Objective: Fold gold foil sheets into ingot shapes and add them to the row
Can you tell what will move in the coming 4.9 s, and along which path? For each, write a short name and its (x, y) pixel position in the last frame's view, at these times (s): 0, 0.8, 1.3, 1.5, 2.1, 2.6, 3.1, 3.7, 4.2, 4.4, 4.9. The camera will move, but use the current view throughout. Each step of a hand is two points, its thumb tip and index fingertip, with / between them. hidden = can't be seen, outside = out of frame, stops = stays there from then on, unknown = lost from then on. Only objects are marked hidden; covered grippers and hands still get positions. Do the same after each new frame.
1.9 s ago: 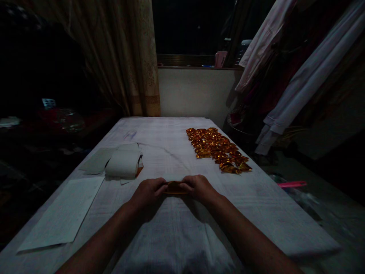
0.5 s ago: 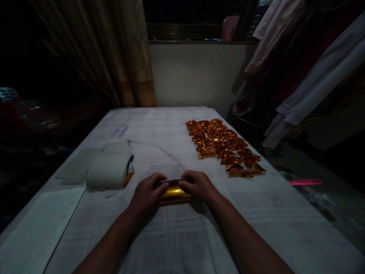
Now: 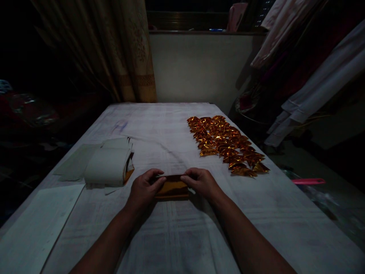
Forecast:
left hand: (165, 178)/(163, 174) (161, 178)/(163, 172) (179, 199)/(183, 186) (178, 198)/(184, 188) (173, 193)/(182, 191) (175, 196)/(179, 196) (173, 204)/(178, 193) (178, 219)/(184, 196) (163, 214)/(172, 197) (153, 212)/(164, 198) (154, 212)/(164, 198)
right hand: (181, 177)/(181, 180) (180, 178)/(178, 179) (181, 176)/(180, 178) (182, 176)/(180, 174) (179, 185)/(180, 183) (178, 195)/(179, 185) (180, 213)/(175, 194) (180, 215)/(177, 190) (182, 221)/(179, 193) (182, 220)/(178, 193) (178, 199)/(172, 190)

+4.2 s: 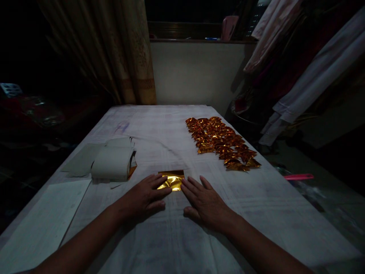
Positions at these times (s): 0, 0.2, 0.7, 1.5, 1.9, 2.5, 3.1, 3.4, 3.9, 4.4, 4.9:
left hand: (164, 205)/(173, 190) (156, 204)/(165, 191) (156, 203)/(165, 191) (151, 199)/(158, 191) (175, 187)/(178, 174) (158, 187)/(161, 173) (157, 186)/(160, 173) (166, 192)/(172, 181) (165, 191)/(168, 183) (164, 189)/(165, 193) (162, 182)/(161, 186)
right hand: (182, 211)/(179, 187) (182, 210)/(178, 187) (178, 191)/(173, 184) (183, 187)/(179, 173) (182, 187)/(179, 173) (180, 187)/(177, 171) (178, 193)/(178, 175) (177, 193)/(178, 175) (183, 204)/(180, 184) (180, 189)/(181, 187) (184, 181)/(184, 184)

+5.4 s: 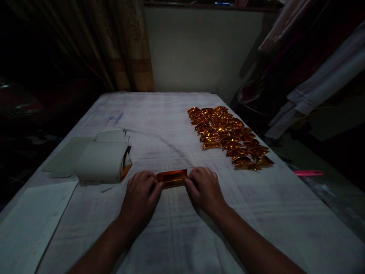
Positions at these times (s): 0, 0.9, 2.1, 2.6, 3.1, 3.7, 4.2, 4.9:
left hand: (160, 183)/(157, 189) (160, 183)/(157, 191) (152, 198)/(165, 188) (153, 199)/(167, 187) (172, 200)/(177, 187) (157, 204)/(163, 190) (157, 183)/(154, 176) (157, 185)/(156, 184)
right hand: (187, 179)/(189, 184) (186, 180)/(189, 184) (187, 179)/(185, 180) (167, 203)/(166, 182) (181, 200)/(182, 178) (182, 196)/(181, 179) (185, 181)/(184, 164) (191, 183)/(185, 182)

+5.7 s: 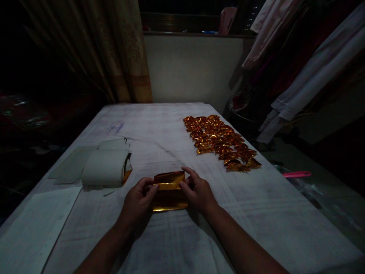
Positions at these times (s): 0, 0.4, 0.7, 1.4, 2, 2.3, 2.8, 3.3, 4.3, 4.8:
gold foil sheet with white backing: (169, 191) (165, 190) (164, 190) (171, 178) (165, 183) stops
left hand: (159, 184)/(156, 186) (152, 177)/(154, 174) (162, 173)/(169, 173) (172, 188)/(172, 189) (162, 200)/(160, 203) (160, 195)/(155, 201) (157, 194)/(157, 188) (164, 201)/(172, 197) (145, 207)/(156, 205) (157, 199)/(157, 187)
right hand: (181, 183)/(179, 169) (179, 183)/(176, 176) (187, 179)/(179, 171) (185, 191)/(180, 191) (180, 189)/(181, 190) (179, 184)/(180, 187) (178, 184)/(179, 186) (173, 187)/(179, 182) (183, 184)/(181, 176) (177, 187)/(178, 174)

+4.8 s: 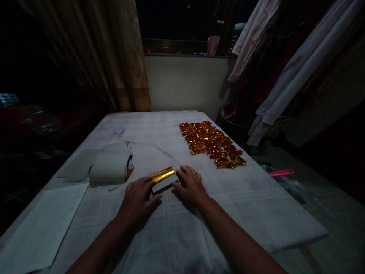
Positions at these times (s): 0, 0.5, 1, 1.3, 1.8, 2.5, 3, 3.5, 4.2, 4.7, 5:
gold foil sheet with white backing: (164, 180) (164, 181) (163, 179) (166, 182) (172, 183) (172, 182) (171, 181) (170, 180) stops
left hand: (157, 194)/(156, 183) (158, 192)/(156, 189) (157, 189)/(156, 189) (159, 176)/(156, 171) (164, 185)/(167, 177) (168, 193)/(171, 183) (168, 190)/(170, 183) (171, 191)/(170, 183) (171, 192)/(169, 179) (166, 185)/(168, 183) (162, 181)/(165, 180)
right hand: (174, 184)/(175, 172) (176, 184)/(174, 175) (177, 185)/(174, 177) (179, 176)/(176, 179) (181, 175)/(180, 172) (178, 197)/(175, 185) (173, 197)/(173, 184) (173, 187)/(173, 183) (173, 182)/(172, 182) (175, 180)/(173, 179) (182, 177)/(173, 173)

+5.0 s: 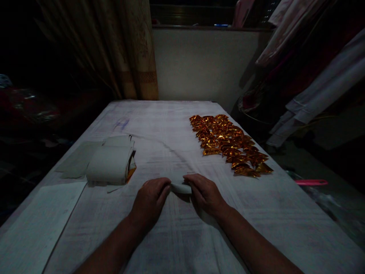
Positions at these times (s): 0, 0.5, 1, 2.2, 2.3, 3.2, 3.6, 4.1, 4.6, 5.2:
left hand: (168, 186)/(171, 184) (176, 202)/(175, 189) (166, 194)/(168, 196) (180, 210)/(184, 192) (181, 210)/(183, 192) (180, 209)/(183, 192) (180, 210)/(183, 192) (161, 212)/(166, 196) (160, 210)/(166, 197) (169, 208)/(173, 194)
right hand: (192, 184)/(181, 179) (184, 196)/(179, 192) (186, 191)/(182, 192) (182, 180)/(187, 185) (182, 180)/(187, 185) (189, 188)/(182, 181) (181, 207)/(178, 186) (173, 210)/(175, 186) (186, 208)/(183, 186) (184, 210)/(183, 185)

